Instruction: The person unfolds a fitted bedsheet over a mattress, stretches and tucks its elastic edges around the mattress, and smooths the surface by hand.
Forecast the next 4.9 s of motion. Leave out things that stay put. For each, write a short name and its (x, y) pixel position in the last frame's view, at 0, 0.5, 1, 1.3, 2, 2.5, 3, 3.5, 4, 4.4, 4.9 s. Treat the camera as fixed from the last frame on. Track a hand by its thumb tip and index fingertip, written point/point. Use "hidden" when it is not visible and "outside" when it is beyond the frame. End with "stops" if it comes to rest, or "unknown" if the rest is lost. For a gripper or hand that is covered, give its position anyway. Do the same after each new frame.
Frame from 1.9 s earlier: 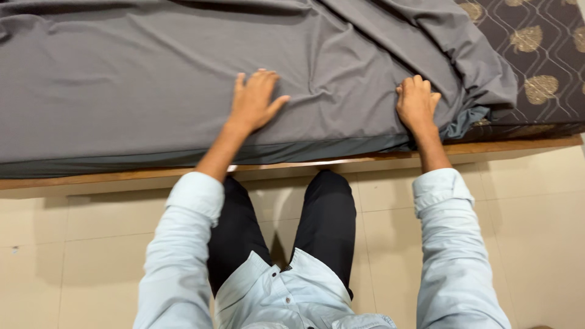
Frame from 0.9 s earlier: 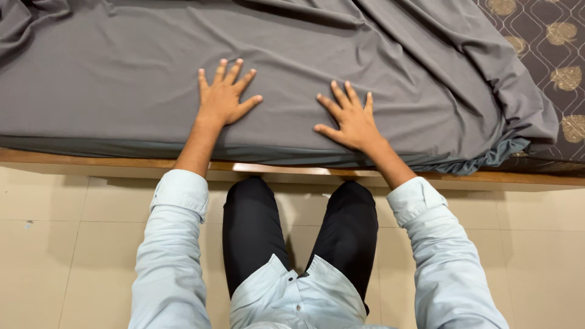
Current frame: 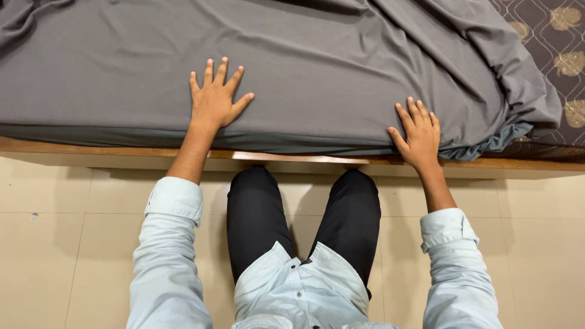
gray fitted bedsheet: (279, 75) (276, 74) (252, 79) (242, 77) (246, 72) (283, 71) (321, 85) (330, 83) (330, 81) (351, 88) (349, 87)
left hand: (252, 97)/(241, 68) (237, 95)/(226, 76) (134, 104)/(108, 83) (127, 96)/(104, 75) (269, 106)/(258, 75) (278, 97)/(272, 68) (316, 119)/(311, 122) (374, 174)/(375, 153) (382, 179)/(379, 153) (418, 130)/(411, 119) (412, 113)/(410, 88)
right hand: (387, 128)/(399, 103) (366, 136)/(368, 133) (303, 135)/(309, 105) (267, 131)/(270, 97) (266, 131)/(271, 95) (324, 140)/(326, 125) (412, 164)/(408, 156) (407, 163)/(412, 156) (409, 159)/(416, 160) (482, 131)/(486, 123) (524, 134)/(521, 129)

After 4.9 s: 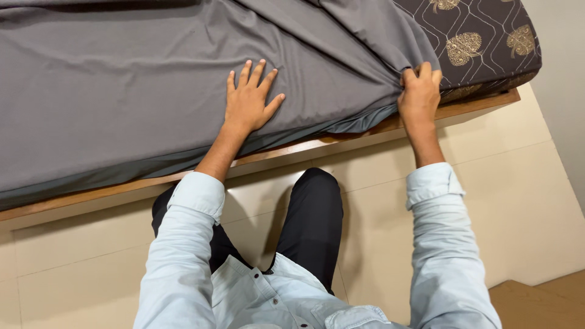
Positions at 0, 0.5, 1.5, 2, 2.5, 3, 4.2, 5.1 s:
gray fitted bedsheet: (210, 87) (211, 80) (209, 81) (212, 80) (212, 81) (219, 78) (202, 80) (232, 78)
left hand: (282, 97)/(273, 70) (280, 98)/(273, 69) (281, 97)/(275, 67) (281, 97)/(275, 68) (282, 98)/(276, 68) (282, 96)/(276, 67) (228, 75)/(213, 47) (243, 65)/(221, 35)
right hand: (412, 86)/(407, 81) (447, 47)/(445, 44) (397, 39)/(383, 44) (454, 25)/(442, 31) (443, 22)/(428, 26) (465, 43)/(485, 35) (370, 78)/(387, 59) outside

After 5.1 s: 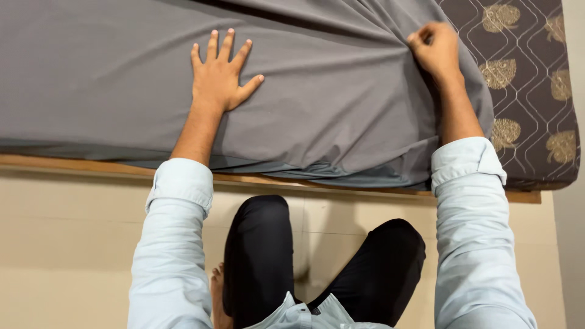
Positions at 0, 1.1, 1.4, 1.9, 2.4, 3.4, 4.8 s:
gray fitted bedsheet: (247, 87) (272, 99) (268, 102) (260, 92) (271, 98) (269, 115) (269, 126)
left hand: (260, 79)/(247, 41) (282, 82)/(243, 53) (282, 81)/(247, 54) (281, 81)/(250, 53) (279, 79)/(249, 53) (270, 86)/(248, 72) (300, 185)/(298, 183)
right hand: (408, 43)/(418, 40) (436, 26)/(450, 23) (437, 32)/(450, 25) (452, 75)/(459, 83) (412, 139)/(425, 131) (347, 175)/(343, 171) (341, 212)/(337, 205)

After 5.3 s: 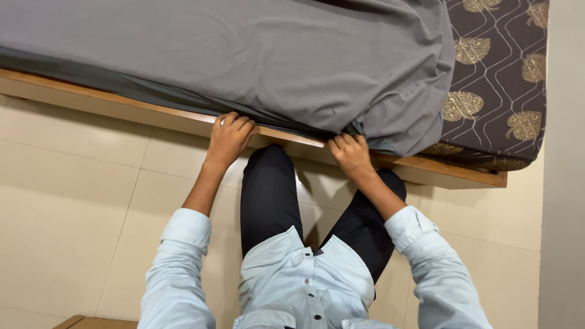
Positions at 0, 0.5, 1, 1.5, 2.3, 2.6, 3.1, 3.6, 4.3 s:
gray fitted bedsheet: (247, 62) (248, 53) (249, 54) (263, 55) (260, 52) (260, 48) (264, 46) (253, 47) (272, 51)
left hand: (258, 132)/(254, 124) (280, 144)/(267, 122) (301, 139)/(291, 135) (355, 90)/(351, 64) (352, 88)/(349, 65) stops
right hand: (333, 145)/(331, 142) (315, 149)/(334, 148) (350, 154)/(353, 146) (408, 140)/(406, 138) (395, 116)/(388, 119) (446, 110)/(439, 115) (392, 116)/(392, 100) (399, 109)/(406, 102) (479, 110)/(487, 99)

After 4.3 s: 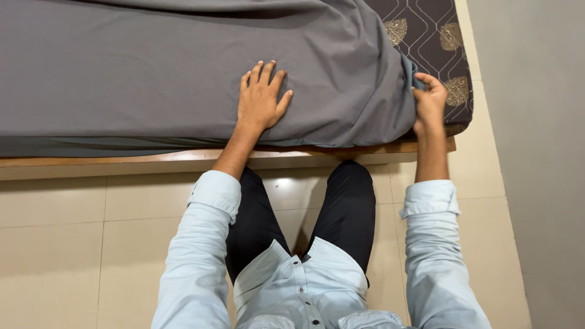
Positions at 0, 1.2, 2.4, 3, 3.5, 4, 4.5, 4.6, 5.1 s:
gray fitted bedsheet: (201, 75) (231, 73) (300, 89) (295, 89) (294, 88) (295, 83) (303, 87) (302, 87) (286, 82)
left hand: (289, 91)/(282, 70) (295, 90)/(294, 80) (337, 116)/(316, 84) (352, 111)/(334, 80) (354, 103)/(339, 74) (357, 102)/(343, 73) (357, 102)/(342, 72) (357, 102)/(342, 73) (349, 85)/(349, 78)
right hand: (412, 86)/(417, 75) (398, 91)/(398, 78) (451, 124)/(453, 105) (440, 118)/(437, 109) (442, 140)/(441, 134) (427, 147)/(431, 144) (458, 136)/(454, 132) (477, 121)/(475, 116) (458, 60)/(461, 53)

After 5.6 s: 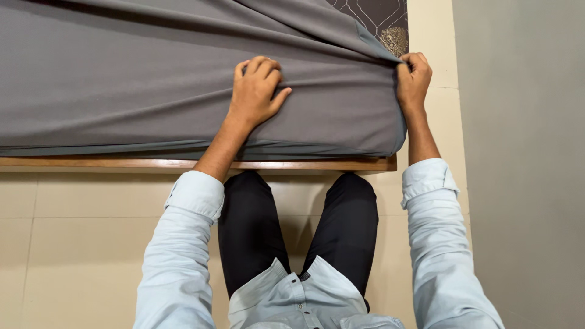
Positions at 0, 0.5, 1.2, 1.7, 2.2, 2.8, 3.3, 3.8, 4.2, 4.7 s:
gray fitted bedsheet: (201, 78) (181, 99) (123, 161) (140, 138) (171, 123) (163, 115) (141, 123) (157, 122) (126, 144) (95, 164)
left hand: (287, 89)/(277, 81) (288, 112)/(278, 100) (36, 84)/(30, 89) (58, 63)/(23, 13) outside outside (262, 148)/(213, 23) (276, 130)/(231, 8) (273, 133)/(228, 11) (264, 108)/(214, 23)
right hand: (401, 63)/(401, 62) (484, 73)/(488, 81) outside outside outside outside outside outside outside (384, 268)/(395, 263)

